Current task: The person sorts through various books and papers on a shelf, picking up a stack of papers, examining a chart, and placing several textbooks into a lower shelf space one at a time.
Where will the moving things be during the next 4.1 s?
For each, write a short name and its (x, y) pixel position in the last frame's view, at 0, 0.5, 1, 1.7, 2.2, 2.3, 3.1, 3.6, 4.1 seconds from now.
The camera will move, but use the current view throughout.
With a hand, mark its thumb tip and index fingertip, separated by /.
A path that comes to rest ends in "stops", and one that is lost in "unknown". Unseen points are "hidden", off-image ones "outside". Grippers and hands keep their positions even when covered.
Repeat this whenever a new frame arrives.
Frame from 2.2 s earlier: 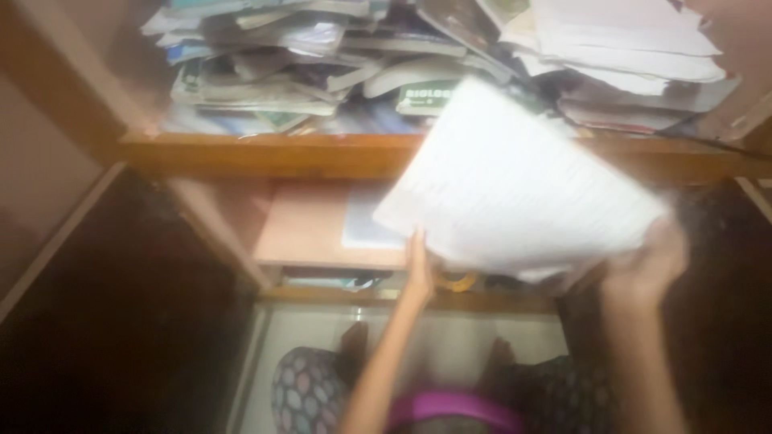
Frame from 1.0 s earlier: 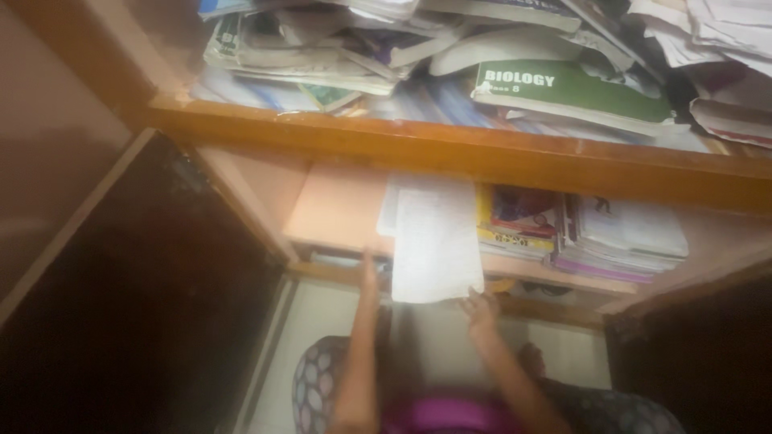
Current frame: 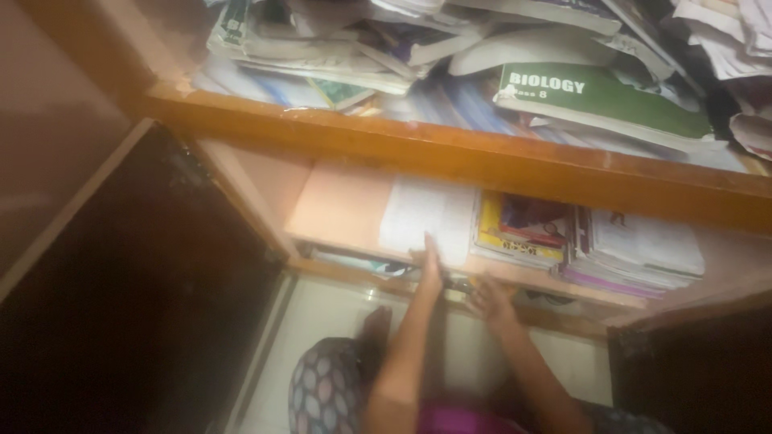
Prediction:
white printed paper sheets: (742, 30) (742, 30) (742, 30) (742, 30) outside outside outside outside outside
left hand: (426, 223)/(410, 242) (460, 233)/(426, 224) (501, 252)/(501, 220) outside (764, 122)/(761, 22) (764, 121)/(765, 23) (753, 118)/(760, 24) (755, 121)/(763, 23) (759, 121)/(764, 27)
right hand: (487, 274)/(481, 272) (505, 276)/(501, 277) (619, 260)/(619, 259) outside outside outside outside outside outside

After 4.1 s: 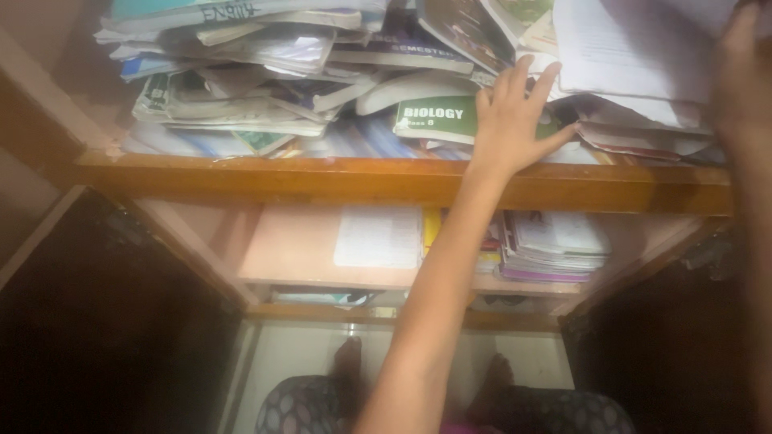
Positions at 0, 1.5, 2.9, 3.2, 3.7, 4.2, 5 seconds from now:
white printed paper sheets: (637, 46) (643, 45) (512, 259) (439, 309) (379, 286) (375, 273) (372, 248)
left hand: (573, 129)/(554, 65) (584, 128)/(548, 61) (445, 293)/(448, 286) (413, 328)/(425, 327) (320, 315)/(345, 297) (338, 305)/(352, 288) (370, 254)/(351, 280)
right hand: (698, 64)/(708, 42) (651, 97)/(661, 104) (541, 304)/(544, 291) (461, 330)/(469, 320) (405, 294)/(406, 287) (389, 309)/(394, 290) (411, 303)/(414, 294)

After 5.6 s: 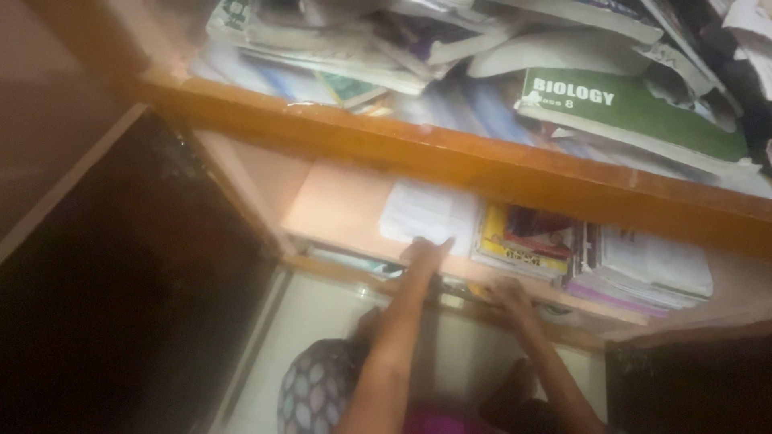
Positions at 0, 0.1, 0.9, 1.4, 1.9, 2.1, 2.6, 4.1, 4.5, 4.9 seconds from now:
white printed paper sheets: (428, 215) (430, 217) (467, 238) stops
colourful chart with white papers: outside outside outside outside outside outside outside (693, 212) (543, 275) (497, 290)
left hand: (456, 238)/(417, 240) (456, 243)/(422, 242) (625, 295)/(632, 256) outside outside outside outside (553, 279)/(547, 262) (463, 252)/(475, 243) (439, 301)/(442, 290)
right hand: (495, 289)/(497, 283) (503, 290)/(504, 284) (636, 283)/(637, 283) outside outside outside outside (720, 299)/(713, 276) (616, 320)/(608, 311) (540, 330)/(537, 323)

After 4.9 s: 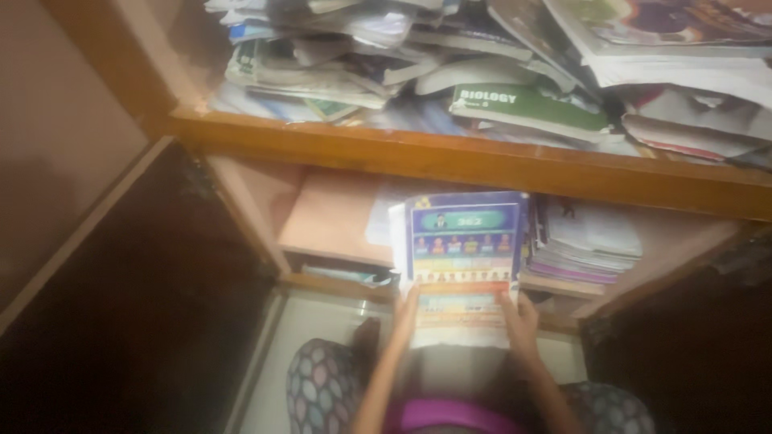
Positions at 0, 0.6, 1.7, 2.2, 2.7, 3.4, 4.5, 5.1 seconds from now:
colourful chart with white papers: (462, 265) (406, 252) (403, 213) stops
left hand: (416, 285)/(419, 278) (364, 255)/(366, 252) (390, 238)/(361, 246) (394, 236)/(367, 230) (402, 243)/(374, 223) (401, 225)/(367, 226) (431, 223)/(407, 238) (435, 229)/(412, 235)
right hand: (504, 296)/(501, 293) (443, 268)/(442, 264) (447, 263)/(450, 260) (409, 242)/(435, 226) (411, 244)/(430, 237) (427, 245)/(442, 247) (451, 251)/(453, 257) (450, 243)/(451, 248)

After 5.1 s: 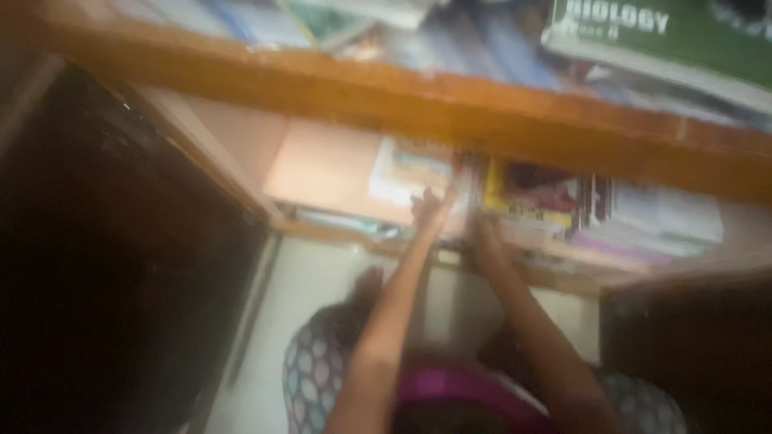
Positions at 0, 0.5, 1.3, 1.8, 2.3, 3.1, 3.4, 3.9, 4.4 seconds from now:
colourful chart with white papers: (417, 166) (427, 170) (468, 191) stops
left hand: (457, 187)/(425, 185) (466, 216)/(426, 192) (576, 253)/(597, 220) (733, 188)/outside outside outside outside outside (645, 256)/(652, 238)
right hand: (474, 207)/(475, 213) (506, 204)/(508, 202) (658, 223)/(683, 236) outside outside outside outside outside outside

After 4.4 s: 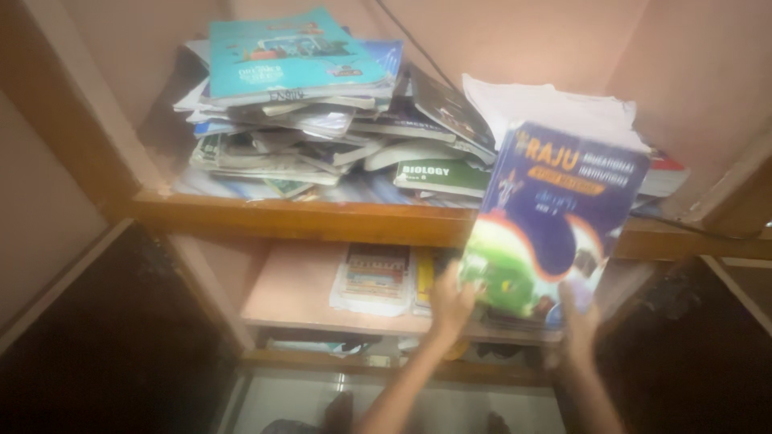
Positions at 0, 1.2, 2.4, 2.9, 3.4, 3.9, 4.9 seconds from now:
purple and green Raju textbook: (549, 223) (377, 289) (376, 283) (374, 273) stops
white lined paper sheets: (549, 108) (549, 108) (549, 108) (549, 108) (549, 108) (545, 175) (491, 282)
left hand: (471, 282)/(473, 273) (352, 308)/(345, 310) (408, 296)/(390, 295) (445, 284)/(438, 274) (513, 165)/(504, 163) (483, 205)/(485, 215) (427, 329)/(429, 314)
right hand: (566, 290)/(565, 287) (397, 315)/(412, 311) (412, 311)/(424, 293) (467, 251)/(471, 255) (544, 158)/(545, 157) (514, 245)/(530, 236) (486, 330)/(487, 319)

